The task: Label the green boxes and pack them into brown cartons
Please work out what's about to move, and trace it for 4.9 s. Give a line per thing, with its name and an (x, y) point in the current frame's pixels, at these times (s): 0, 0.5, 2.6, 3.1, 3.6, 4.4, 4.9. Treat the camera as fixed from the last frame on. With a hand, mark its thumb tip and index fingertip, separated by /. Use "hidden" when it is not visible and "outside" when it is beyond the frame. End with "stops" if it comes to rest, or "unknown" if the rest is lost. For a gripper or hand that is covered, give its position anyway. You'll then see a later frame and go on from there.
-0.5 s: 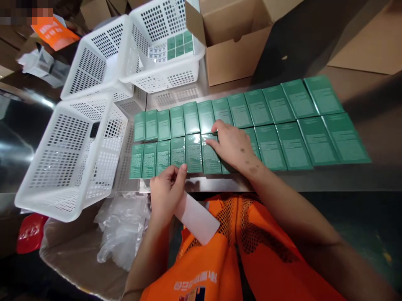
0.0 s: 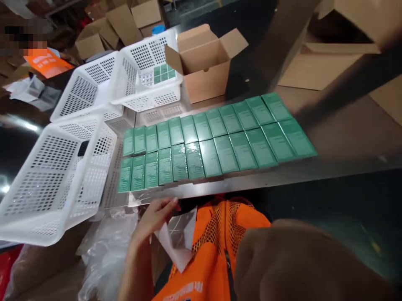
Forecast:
white label backing sheet: (178, 240) (171, 246) hidden hidden (253, 211) (203, 170) (130, 161)
left hand: (179, 197)/(179, 211) (183, 208)/(183, 200) (210, 237)/(212, 218) unknown

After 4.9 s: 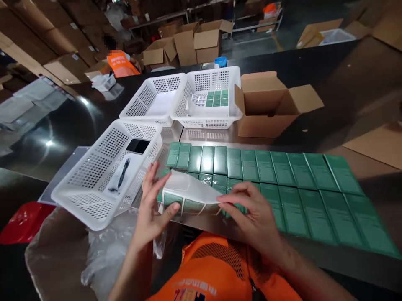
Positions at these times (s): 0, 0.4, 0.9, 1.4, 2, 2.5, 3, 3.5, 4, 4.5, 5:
white label backing sheet: (192, 194) (177, 211) (172, 207) (161, 213) (161, 199) (166, 197) (168, 196) (173, 197) (172, 192) (173, 200) (179, 197)
green label sticker: hidden (201, 203) (195, 202) (187, 159) (173, 156) (176, 156) (177, 157) (174, 156) stops
green label sticker: hidden hidden hidden hidden hidden hidden hidden hidden (164, 211) (182, 155) (185, 157)
left hand: (178, 201)/(172, 181) (164, 207)/(155, 181) (159, 188)/(158, 190) (151, 188)/(156, 191) (164, 159)/(165, 166) (166, 162)/(167, 169) (167, 163)/(167, 169) (161, 159)/(164, 168) (150, 159)/(156, 167) (176, 160)/(176, 168) (178, 163)/(176, 171)
right hand: (225, 201)/(217, 200) (203, 191)/(197, 192) (194, 194)/(194, 195) (186, 155)/(190, 155) (171, 145)/(173, 146) (173, 149)/(177, 150) (174, 150)/(178, 151) (169, 155)/(175, 151) (168, 196)/(164, 202) (179, 146)/(181, 146) (184, 151)/(185, 152)

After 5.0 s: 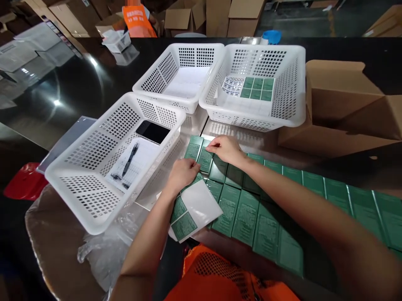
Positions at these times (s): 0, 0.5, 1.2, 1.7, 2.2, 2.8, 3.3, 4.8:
white label backing sheet: (195, 209) (196, 208) (218, 236) (203, 220) (190, 232) (198, 221) (199, 219) (204, 221)
green label sticker: hidden hidden (214, 192) (203, 269) (228, 164) (218, 165) (218, 165) (217, 161)
left hand: (198, 165)/(194, 174) (198, 166)/(195, 172) (197, 182)/(201, 185) (193, 186)/(187, 170) (215, 176)/(212, 175) (211, 174)/(208, 183) (211, 175)/(207, 182) (150, 162)/(156, 157)
right hand: (206, 149)/(207, 150) (206, 150)/(209, 135) (208, 206)/(208, 196) (227, 282)/(223, 296) (235, 149)/(235, 151) (220, 155)/(222, 158) (222, 156)/(223, 158) (223, 246)/(242, 226)

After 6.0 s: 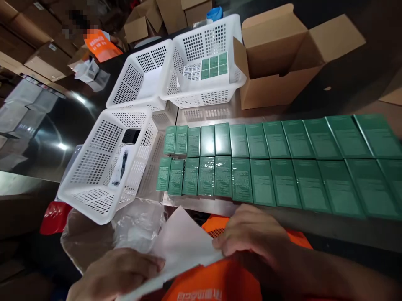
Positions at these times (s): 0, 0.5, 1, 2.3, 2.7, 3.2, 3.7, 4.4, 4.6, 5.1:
white label backing sheet: (179, 249) (142, 232) hidden (182, 193) (187, 186) (187, 185) (187, 185) (187, 190) (187, 199) (188, 206)
green label sticker: hidden (168, 208) hidden (209, 145) (209, 146) (209, 147) (210, 147) (209, 145) (209, 144) (207, 140)
green label sticker: hidden (146, 223) hidden (191, 183) (195, 176) (196, 176) (196, 176) (194, 179) (190, 189) (188, 194)
green label sticker: hidden (120, 239) hidden (193, 170) hidden hidden hidden hidden hidden (185, 178)
left hand: (137, 284)/(145, 277) (111, 241)/(105, 234) unknown

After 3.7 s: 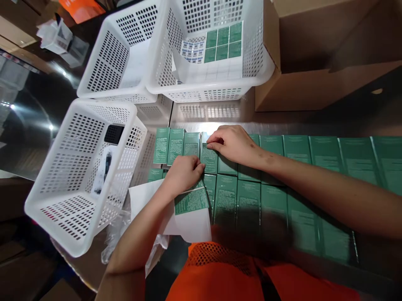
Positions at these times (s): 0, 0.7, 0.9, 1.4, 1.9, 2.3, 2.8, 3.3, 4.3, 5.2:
white label backing sheet: (179, 213) (178, 220) (178, 237) (178, 249) (189, 243) (183, 239) (195, 229) (198, 220) (223, 247) (199, 232)
green label sticker: (209, 157) (209, 155) (208, 154) (207, 149) stops
green label sticker: (191, 201) (188, 206) (182, 221) (180, 225) (198, 209) (230, 279) (226, 154) (226, 157) (225, 149) (225, 149)
green label sticker: hidden hidden hidden (175, 212) hidden hidden hidden hidden hidden outside
left hand: (202, 164)/(196, 172) (199, 167)/(191, 177) (193, 175)/(183, 190) (175, 181)/(172, 194) (163, 171)/(170, 177) (181, 169)/(186, 171) (222, 167)/(216, 178) (223, 165)/(219, 178) (200, 162)/(204, 176) (185, 172)/(188, 164)
right hand: (208, 145)/(209, 148) (200, 150)/(208, 127) (202, 145)/(206, 128) (215, 187)/(208, 165) (209, 217)/(211, 215) outside (230, 142)/(229, 142) (228, 141)/(229, 145) (221, 212)/(226, 186) unknown

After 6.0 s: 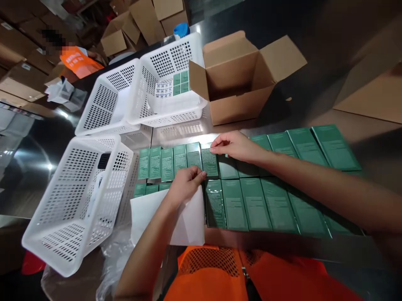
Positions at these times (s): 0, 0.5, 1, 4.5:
white label backing sheet: (176, 217) (182, 217) (187, 218) (151, 81)
green label sticker: (210, 162) (211, 165) (211, 165) (225, 180)
left hand: (207, 172)/(201, 181) (207, 172)/(203, 183) (206, 174)/(203, 182) (74, 71)/(64, 57)
right hand: (209, 151)/(210, 150) (210, 151)/(213, 153) (211, 152)/(213, 151) outside

